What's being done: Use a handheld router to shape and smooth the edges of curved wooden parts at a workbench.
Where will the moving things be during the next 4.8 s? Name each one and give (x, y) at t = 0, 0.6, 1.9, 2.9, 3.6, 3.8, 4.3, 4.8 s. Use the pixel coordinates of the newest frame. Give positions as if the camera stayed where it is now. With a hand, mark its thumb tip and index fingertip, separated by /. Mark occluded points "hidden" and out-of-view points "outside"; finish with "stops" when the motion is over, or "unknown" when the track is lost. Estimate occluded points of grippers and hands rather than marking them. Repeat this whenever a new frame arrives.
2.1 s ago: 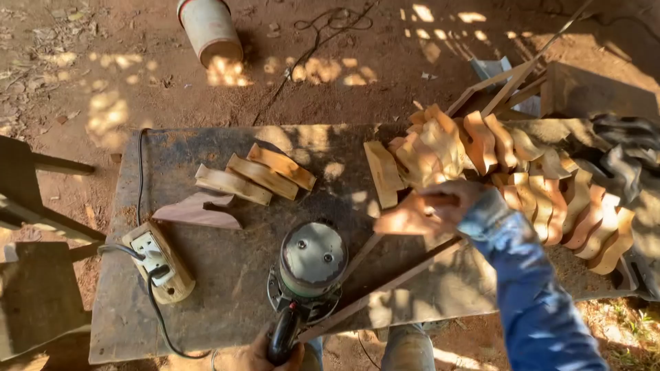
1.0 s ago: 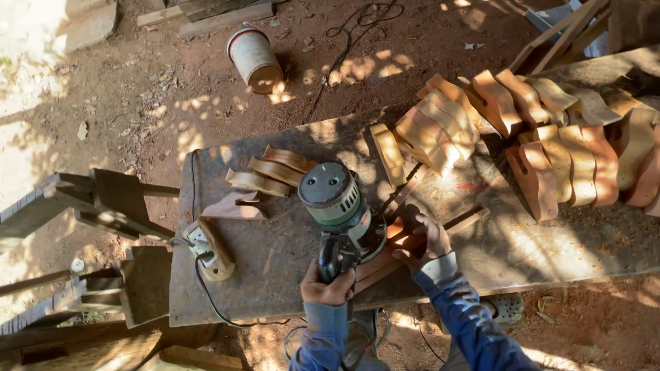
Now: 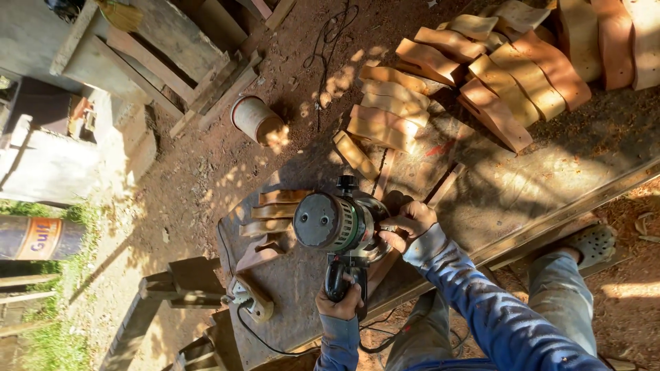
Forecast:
handheld electric router: (337, 227) (334, 217) (332, 223) (323, 247) (320, 262) (319, 266) (318, 269) (316, 274)
left hand: (357, 288)/(350, 280) (352, 281)/(346, 272) (350, 287)/(345, 277) (350, 310)/(342, 298) (356, 320)/(346, 310) (358, 323)/(348, 313) (362, 327)/(350, 316) (363, 330)/(351, 320)
right hand: (382, 236)/(384, 225) (393, 225)/(396, 221) (389, 234)/(391, 222) (382, 247)/(382, 239) (376, 256)/(376, 239) (376, 258)/(375, 240) stops

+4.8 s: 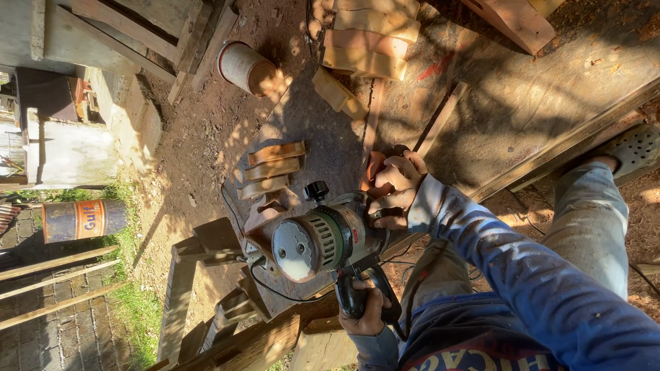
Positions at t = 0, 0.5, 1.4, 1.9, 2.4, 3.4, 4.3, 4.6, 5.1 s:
handheld electric router: (321, 243) (321, 247) (308, 222) (313, 228) (316, 221) (304, 219) (359, 154) (360, 153) (350, 152)
reddish curved wooden piece: (374, 176) (374, 178) (384, 199) (359, 194) (387, 185) (373, 210) (397, 202) stops
left hand: (377, 293)/(363, 285) (377, 296)/(364, 287) (327, 279)/(316, 266) (336, 291)/(323, 273) (341, 285)/(324, 261) (327, 276)/(317, 256) (382, 225)/(369, 214) (385, 222)/(375, 214) (368, 225)/(361, 213)
right hand: (379, 225)/(375, 206) (377, 227)/(374, 209) (401, 206)/(391, 179) (391, 168)/(370, 170) (400, 217)/(395, 216) (373, 213)/(381, 166) (404, 182)/(408, 144) (408, 172)/(403, 152) (406, 170)/(404, 155)

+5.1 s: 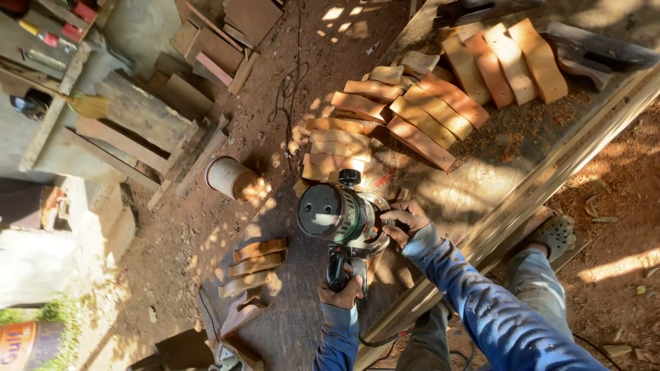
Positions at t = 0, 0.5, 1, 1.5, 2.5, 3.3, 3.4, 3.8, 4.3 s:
handheld electric router: (340, 220) (346, 217) (351, 217) (352, 217) (338, 224) (329, 237) (327, 237) (322, 240) (316, 248)
reddish curved wooden piece: (377, 258) hidden hidden hidden hidden (374, 271) stops
left hand: (357, 281)/(350, 270) (356, 281)/(351, 271) (358, 284)/(352, 270) (355, 283)/(352, 271) (354, 290)/(348, 278) (346, 301)/(339, 289) (346, 301)/(339, 289) (349, 300)/(340, 291) (346, 308)/(338, 296)
right hand: (384, 230)/(382, 219) (392, 231)/(391, 220) (400, 232)/(396, 222) (403, 233)/(400, 224) (396, 233)/(388, 220) (382, 245)/(376, 229) (384, 245)/(374, 228) (375, 247)/(367, 229) (372, 253)/(363, 236)

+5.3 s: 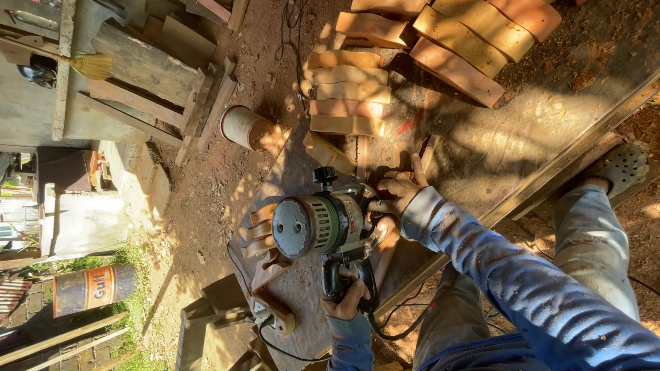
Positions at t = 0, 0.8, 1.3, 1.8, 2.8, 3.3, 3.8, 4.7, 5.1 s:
handheld electric router: (320, 227) (319, 228) (306, 246) (332, 268) (355, 265) (381, 263) (407, 262) (327, 242) (336, 238)
reddish curved wooden piece: (387, 229) (385, 230) (375, 230) (367, 242) (266, 269) (257, 213) (272, 214) stops
yellowish curved wooden piece: (329, 154) (329, 154) (329, 154) (329, 154) (329, 154) (329, 154) (384, 159) (369, 254) (353, 260)
left hand: (358, 285)/(348, 274) (359, 285)/(344, 270) (332, 306)/(317, 291) (353, 329)/(340, 313) (379, 329)/(364, 302) unknown
right hand: (380, 211)/(374, 201) (378, 215)/(375, 192) (405, 236)/(394, 188) (411, 232)/(410, 195) (363, 222)/(338, 210) (301, 203)/(289, 184) (403, 159)/(392, 127) (390, 225)/(363, 191) (366, 224)/(363, 208)

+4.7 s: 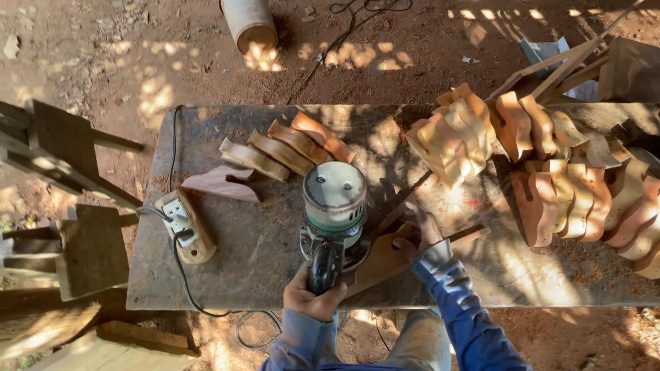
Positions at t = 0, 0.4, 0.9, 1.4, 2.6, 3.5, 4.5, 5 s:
handheld electric router: (334, 211) (342, 214) (334, 218) (329, 214) (341, 203) (337, 203) (312, 216) (309, 228)
yellowish curved wooden piece: (386, 258) (386, 257) (391, 259) hidden hidden hidden (408, 236) (399, 229)
left hand: (341, 289)/(329, 263) (348, 288)/(338, 269) (318, 285)/(314, 263) (316, 287)/(315, 271) (325, 278)/(323, 264) (321, 278)/(321, 263) (309, 294)/(308, 280) (308, 305)/(304, 291)
right hand: (395, 241)/(405, 200) (395, 230)/(405, 216) (384, 250)/(390, 233) (400, 253)/(404, 241) (404, 237)/(404, 244) (391, 242)/(395, 231) (389, 258)/(386, 243) (374, 264)/(379, 248)

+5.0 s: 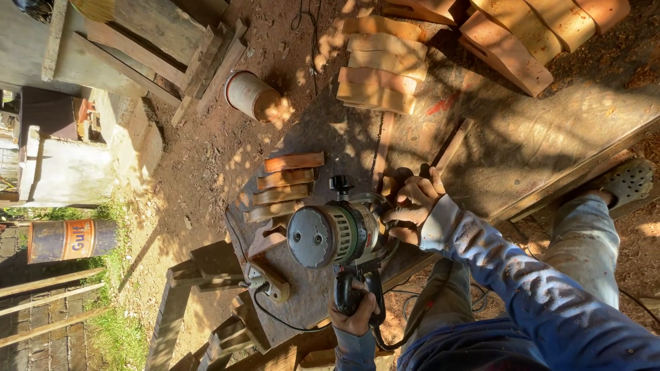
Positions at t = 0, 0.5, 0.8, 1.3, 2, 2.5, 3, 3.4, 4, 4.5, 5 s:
handheld electric router: (333, 236) (332, 250) (330, 257) (330, 262) (329, 267) (312, 260) (315, 270) (320, 268) (304, 248) (345, 179) (366, 175)
yellowish curved wooden piece: (390, 192) (388, 192) (388, 192) (387, 194) (383, 198) (393, 214) (400, 171) (437, 165) (392, 216) (407, 213) (404, 218)
left hand: (371, 296)/(360, 287) (378, 307)/(366, 295) (382, 312)/(368, 301) (385, 315)/(371, 306) (384, 320)/(370, 307) (331, 323)/(320, 312) (335, 334)/(323, 315) (347, 338)/(326, 313) (332, 302)/(319, 285) (368, 244)/(357, 231) (390, 243)/(375, 230)
right hand: (395, 234)/(388, 218) (390, 238)/(385, 225) (392, 237)/(384, 223) (393, 245)/(386, 218) (392, 251)/(385, 230) (422, 217)/(403, 195) (425, 102)/(390, 105) (433, 211)/(389, 194) (388, 208)/(391, 176) (417, 208)/(434, 172) (407, 203)/(415, 166)

